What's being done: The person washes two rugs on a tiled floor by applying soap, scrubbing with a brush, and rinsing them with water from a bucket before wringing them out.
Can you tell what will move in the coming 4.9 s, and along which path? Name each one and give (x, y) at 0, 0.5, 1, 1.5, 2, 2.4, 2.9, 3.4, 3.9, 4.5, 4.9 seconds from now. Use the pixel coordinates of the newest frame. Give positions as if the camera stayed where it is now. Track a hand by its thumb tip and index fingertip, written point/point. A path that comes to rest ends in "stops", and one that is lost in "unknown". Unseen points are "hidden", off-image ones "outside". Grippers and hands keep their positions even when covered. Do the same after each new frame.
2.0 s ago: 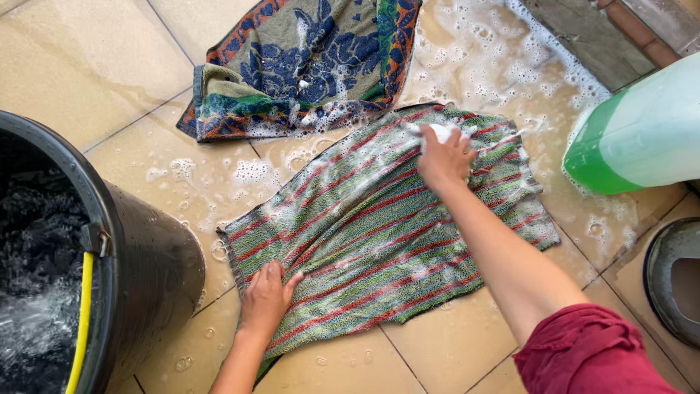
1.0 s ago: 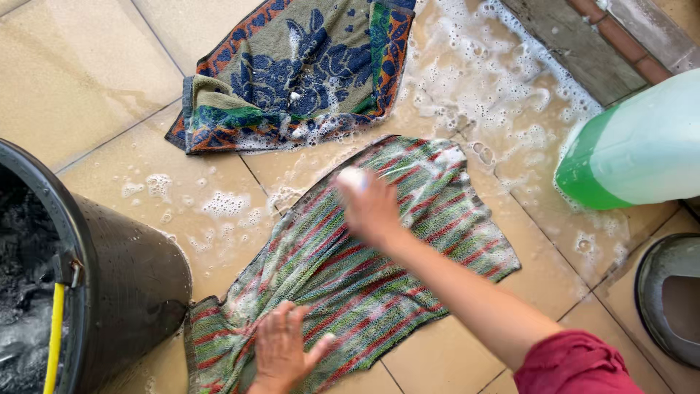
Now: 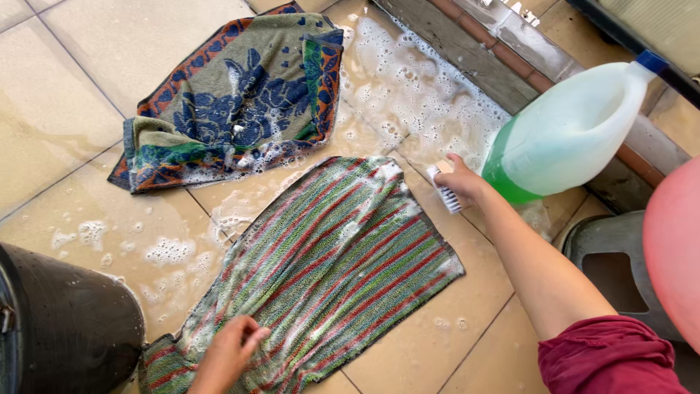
red and green striped rug: (317, 274) (310, 292) (305, 217) (367, 204) (374, 197) (367, 207) (371, 228) (369, 224) (358, 225) stops
white scrub brush: (445, 188) (356, 193) (487, 98) (413, 215) (313, 181) (296, 180) (251, 212) (246, 229) (305, 251) (296, 296) (310, 227)
left hand: (265, 333)/(256, 336) (204, 349)/(191, 346) (35, 294)/(79, 298) (317, 335)/(317, 311) (312, 363)/(303, 366) (280, 387)/(270, 386) outside outside outside (293, 327)/(267, 294) (274, 314)/(261, 305)
right hand: (435, 180)/(446, 151) (348, 184)/(351, 185) (496, 99)/(528, 70) (407, 224)/(428, 184) (315, 200)/(297, 177) (303, 198)/(278, 178) (262, 234)/(237, 215) (254, 254)/(234, 231) (312, 278)/(294, 259) (325, 285)/(302, 275) (314, 251)/(294, 230)

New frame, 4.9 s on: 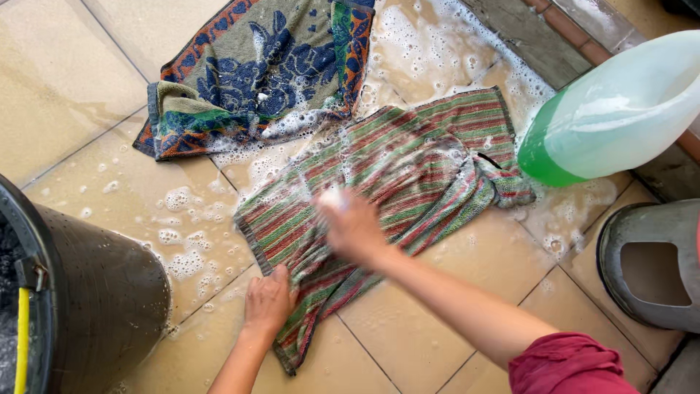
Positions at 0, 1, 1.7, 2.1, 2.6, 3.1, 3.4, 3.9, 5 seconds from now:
red and green striped rug: (383, 197) (347, 236) (337, 220) (224, 157) (321, 197) (326, 202) (321, 224) (330, 231) (333, 264)
white scrub brush: (331, 201) (437, 182) (482, 227) (502, 14) (359, 251) (304, 266) (421, 138) (379, 125) (304, 151)
left hand: (294, 287)/(281, 277) (305, 337)/(295, 318) (265, 331)/(260, 325) (50, 308)/(19, 324) (344, 340)/(335, 321) (308, 358)/(295, 344) (297, 363)/(284, 356) (284, 294)/(270, 294) (282, 364)/(271, 337)
right hand: (335, 225)/(316, 204) (432, 179)/(448, 146) (460, 223)/(463, 207) (477, 2)/outside (364, 263)/(346, 255) (327, 292)/(297, 284) (413, 156)/(408, 133) (381, 138)/(371, 113) (323, 181)/(306, 160)

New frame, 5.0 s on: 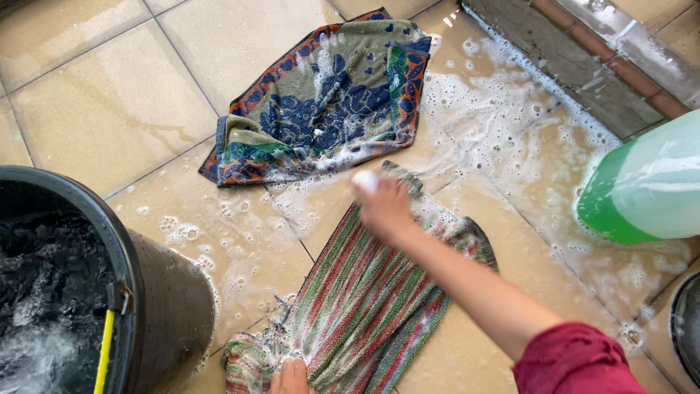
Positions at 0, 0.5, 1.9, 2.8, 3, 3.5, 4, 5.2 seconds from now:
red and green striped rug: (366, 290) (350, 289) (307, 359) (415, 301) (397, 291) (370, 251) (132, 276) hidden
olive rug with blue rabbit pattern: (323, 107) (323, 107) (323, 107) (323, 107) (323, 107) (323, 107) (323, 107) (353, 151)
white scrub brush: (366, 183) (399, 227) (605, 296) stops
left hand: (307, 387)/(299, 357) (356, 376)/(316, 335) (261, 345)/(343, 305) outside/(412, 350) outside/(396, 343) (386, 339)/(374, 284) outside (296, 220)/(279, 226)
right hand: (370, 208)/(355, 186) (390, 243)/(373, 220) outside (401, 251)/(376, 251) (373, 223)/(360, 234) (326, 230)/(328, 226) (193, 265)/(187, 227) (408, 194)/(413, 188)

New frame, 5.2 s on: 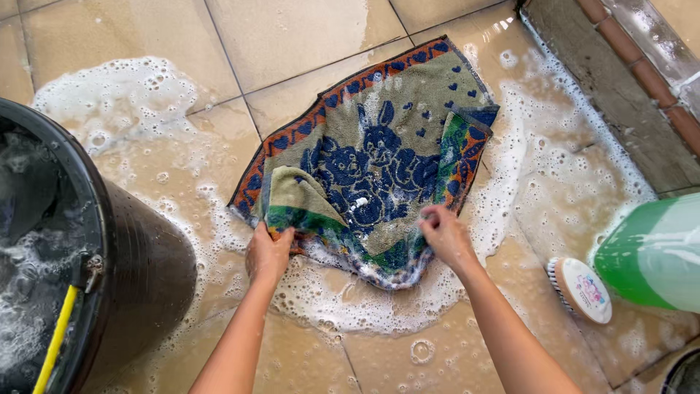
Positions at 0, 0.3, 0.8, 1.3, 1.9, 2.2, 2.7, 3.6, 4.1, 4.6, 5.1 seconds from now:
olive rug with blue rabbit pattern: (366, 170) (367, 179) (348, 204) (381, 211) (392, 207) (382, 203) (374, 211) (388, 224) (398, 229) (394, 233) (392, 231)
white scrub brush: (582, 290) (582, 290) (461, 282) (333, 274) (333, 318) (381, 193) (318, 272) (286, 278) (271, 342) (267, 321) (296, 327)
left hand: (291, 230)/(271, 231) (275, 288)/(250, 287) (311, 361)/(307, 373) (303, 319)/(318, 331) (278, 332)/(298, 326) (275, 342)/(297, 338) (272, 341)/(289, 345) (271, 355)/(274, 358) (273, 368)/(272, 368) (283, 376)/(275, 370) (266, 372)/(251, 366)
right hand: (419, 225)/(425, 216) (455, 171)/(482, 171) (503, 265)/(537, 234) (330, 314)/(308, 300) (322, 349)/(294, 352) (364, 235)/(355, 210) (318, 308)/(295, 300) (276, 319)/(250, 314) (261, 345)/(231, 345) (245, 346)/(215, 360) (290, 345)/(256, 358)

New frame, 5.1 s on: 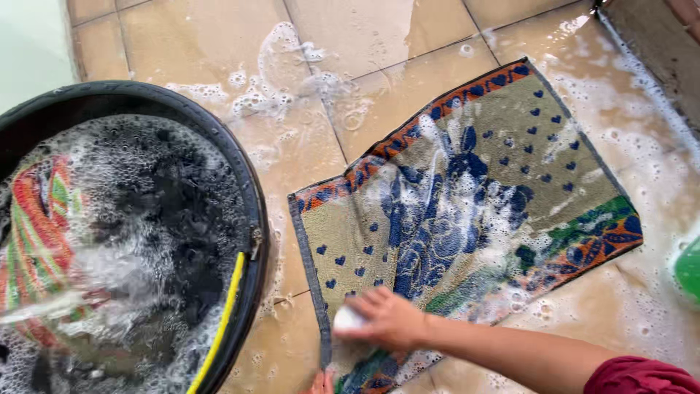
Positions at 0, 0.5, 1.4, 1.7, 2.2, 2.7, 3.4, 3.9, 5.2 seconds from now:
olive rug with blue rabbit pattern: (454, 219) (447, 218) (438, 213) (437, 219) (435, 225) (426, 243) (449, 249) (439, 260) (436, 285)
white scrub brush: (349, 320) (408, 276) (494, 228) (607, 201) (571, 198) (512, 187) (504, 161) (466, 155) (411, 169)
left hand: (327, 358)/(313, 351) (317, 349)/(311, 357) (414, 307)/(399, 294) (400, 320)/(391, 301) (391, 329)/(382, 310) (377, 354)/(368, 333) (389, 289)/(376, 285) (400, 306)/(375, 287) (393, 311)/(379, 307)
right hand: (363, 323)/(334, 333) (411, 297)/(396, 287) (491, 251)/(483, 228) (587, 218)/(593, 185) (563, 213)/(561, 189) (511, 205)/(495, 185) (492, 173)/(489, 155) (462, 178)/(454, 155) (417, 190)/(397, 174)

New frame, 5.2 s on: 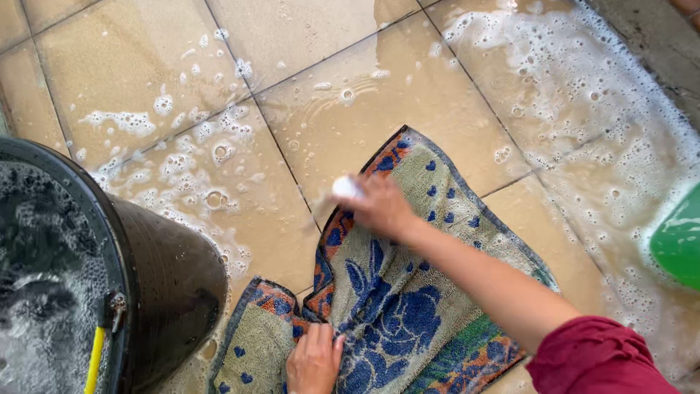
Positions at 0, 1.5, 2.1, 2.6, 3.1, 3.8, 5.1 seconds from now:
olive rug with blue rabbit pattern: (388, 306) (377, 316) (377, 305) (375, 279) (371, 241) (367, 244) (377, 273)
white scrub brush: (347, 188) (386, 293) (497, 233) (456, 202) (417, 256) (520, 161) (367, 294)
left hand: (343, 340)/(328, 337) (337, 334)/(325, 330) outside/(376, 361) (388, 357)/(369, 315) (373, 326)/(374, 308) (367, 341)/(363, 329) (374, 359)/(363, 360)
right hand: (357, 210)/(331, 197) (394, 309)/(371, 310) (498, 256)/(482, 235) (457, 228)/(441, 204) (417, 279)/(399, 266) (504, 186)/(502, 151) (383, 301)/(350, 293)

